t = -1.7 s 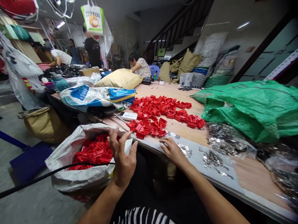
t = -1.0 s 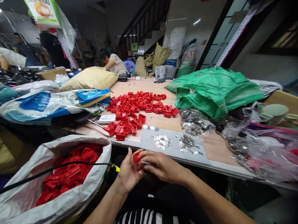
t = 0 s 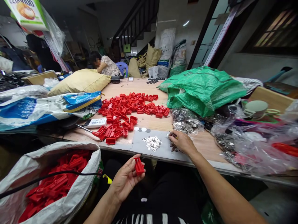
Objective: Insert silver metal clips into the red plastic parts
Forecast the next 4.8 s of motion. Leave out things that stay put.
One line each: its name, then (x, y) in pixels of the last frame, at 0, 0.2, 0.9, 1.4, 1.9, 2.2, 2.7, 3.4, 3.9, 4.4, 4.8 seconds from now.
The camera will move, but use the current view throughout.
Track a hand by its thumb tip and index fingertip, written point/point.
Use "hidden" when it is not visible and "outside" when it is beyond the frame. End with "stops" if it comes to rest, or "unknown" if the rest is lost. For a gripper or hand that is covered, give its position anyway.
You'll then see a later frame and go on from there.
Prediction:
red plastic part: (139, 166) (141, 165) (141, 167) (139, 162) (139, 158) stops
small yellow-handled screwdriver: (172, 135) (173, 136) (171, 139) (174, 135) (151, 156) (149, 158) (154, 153) (152, 155) stops
left hand: (136, 160)/(139, 156) (138, 161)/(139, 155) (139, 162)/(139, 156) (140, 161)/(137, 154) (143, 162)/(140, 153) (143, 163)/(141, 155) stops
right hand: (171, 136)/(170, 137) (172, 137)/(170, 137) (170, 139)/(170, 140) (171, 135)/(169, 134) (149, 157)/(146, 158) (148, 158)/(143, 160) (147, 155)/(149, 155) (144, 156)/(148, 159) stops

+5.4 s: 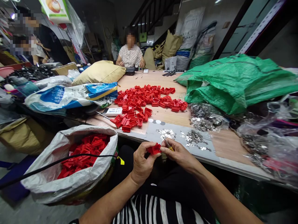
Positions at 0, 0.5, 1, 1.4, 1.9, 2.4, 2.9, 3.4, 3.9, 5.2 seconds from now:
red plastic part: (154, 149) (154, 149) (154, 144) (154, 137) (155, 139) (154, 139) (153, 139) (153, 139) (153, 138) (152, 141)
small yellow-handled screwdriver: (168, 146) (169, 147) (166, 145) (162, 142) (160, 142) hidden hidden hidden hidden (160, 144)
left hand: (159, 153)/(156, 144) (160, 154)/(155, 145) (156, 148)/(157, 140) (156, 141)/(160, 132) (156, 143)/(159, 132) (155, 142)/(158, 133) (154, 143)/(158, 133) (154, 142)/(158, 133) (154, 142)/(158, 133) (156, 145)/(156, 138)
right hand: (160, 146)/(164, 149) (160, 147)/(164, 150) (159, 144)/(161, 147) (163, 143)/(159, 140) (161, 144)/(156, 141) (160, 145)/(155, 142) (160, 144)/(155, 142) (160, 144)/(156, 141) (159, 143)/(156, 141) (164, 145)/(159, 143)

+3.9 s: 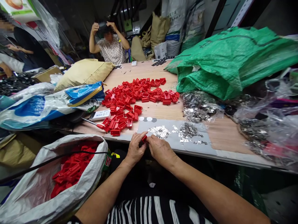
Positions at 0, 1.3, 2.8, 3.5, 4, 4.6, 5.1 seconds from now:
red plastic part: (144, 139) (142, 143) (141, 152) (139, 150) (140, 146) (144, 148) (142, 143)
small yellow-handled screwdriver: hidden (151, 144) (160, 146) (169, 132) (163, 137) (157, 147) (154, 145)
left hand: (145, 143)/(148, 132) (147, 146)/(145, 139) (140, 150)/(136, 149) (141, 151)/(137, 144) (141, 148)/(139, 135) (145, 150)/(145, 139) (148, 149)/(144, 135)
right hand: (151, 143)/(147, 141) (155, 146)/(150, 144) (158, 147)/(156, 143) (169, 132)/(170, 134) (157, 138)/(161, 137) (147, 150)/(153, 148) (155, 146)/(153, 144)

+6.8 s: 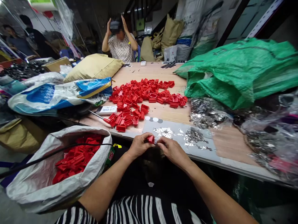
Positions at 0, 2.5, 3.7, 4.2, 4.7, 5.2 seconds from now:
red plastic part: (150, 139) (150, 149) (128, 140) hidden hidden hidden
red plastic part: hidden hidden hidden hidden (123, 126) (137, 143)
small yellow-handled screwdriver: (158, 144) hidden (137, 137) (125, 130) hidden hidden
left hand: (155, 146)/(155, 138) (146, 142)/(152, 144) (127, 142)/(137, 142) (124, 146)/(133, 147) (125, 145)/(134, 148) (138, 150)/(134, 140)
right hand: (160, 143)/(157, 146) (159, 150)/(153, 144) (130, 140)/(128, 139) (124, 132)/(121, 128) (126, 125)/(127, 124) unknown

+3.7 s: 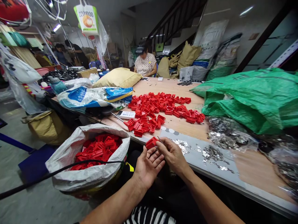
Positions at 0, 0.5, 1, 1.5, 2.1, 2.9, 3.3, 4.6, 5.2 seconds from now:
red plastic part: hidden hidden (140, 132) (155, 149) (163, 164) (174, 160) (175, 165) (178, 175) (177, 173)
small yellow-handled screwdriver: (161, 141) (143, 136) hidden hidden (193, 157) (204, 149) (193, 158) (188, 171) (187, 168)
left hand: (147, 146)/(156, 148) (141, 149)/(150, 153) (142, 150)/(149, 154) (156, 155)/(151, 146) (164, 161)/(162, 155) (172, 158)/(172, 151) (172, 157)/(177, 156) (178, 167)/(182, 168) (176, 165)/(180, 167)
right hand: (154, 142)/(151, 143) (142, 137)/(139, 133) (144, 131)/(144, 131) unknown

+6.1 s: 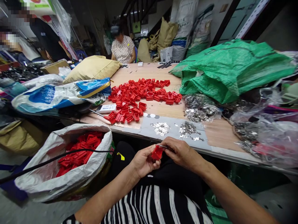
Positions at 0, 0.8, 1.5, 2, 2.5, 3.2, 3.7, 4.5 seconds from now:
red plastic part: (157, 153) (157, 154) (156, 153) (156, 150) (156, 148) (155, 151) (148, 143) (149, 138)
small yellow-handled screwdriver: (164, 147) (165, 148) (167, 146) (167, 145) (166, 145) (167, 151) (172, 126) (168, 133)
left hand: (155, 146)/(159, 148) (156, 147)/(161, 149) (157, 146)/(157, 146) (155, 143)/(159, 144) (159, 154)/(160, 145) (157, 155)/(157, 147) (149, 144)/(148, 134) (154, 141)/(150, 135)
right hand: (164, 149)/(160, 149) (164, 149)/(160, 151) (161, 148)/(164, 149) (159, 146)/(165, 148) (159, 147)/(162, 146) (162, 153)/(160, 148) (172, 127)/(171, 127) (161, 134)/(162, 133)

